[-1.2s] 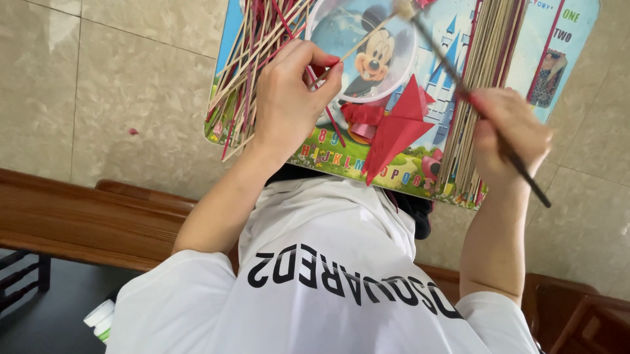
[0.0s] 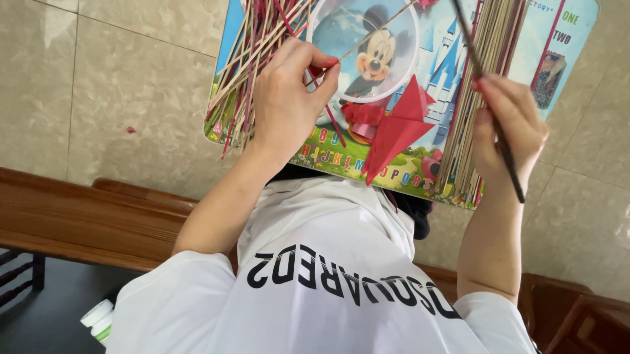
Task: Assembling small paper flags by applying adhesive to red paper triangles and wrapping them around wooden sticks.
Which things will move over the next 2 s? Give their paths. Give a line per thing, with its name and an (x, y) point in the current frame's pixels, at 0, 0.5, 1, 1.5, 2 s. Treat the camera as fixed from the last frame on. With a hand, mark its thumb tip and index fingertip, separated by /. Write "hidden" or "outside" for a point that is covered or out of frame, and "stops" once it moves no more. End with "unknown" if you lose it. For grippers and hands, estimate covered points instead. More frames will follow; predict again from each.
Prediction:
dark-handled glue brush: (489, 98) (472, 101) (468, 103) (478, 106) (515, 100)
right hand: (489, 108)/(487, 85) (460, 118)/(451, 109) (468, 123)/(466, 100) (482, 122)/(482, 98) (511, 106)/(509, 83)

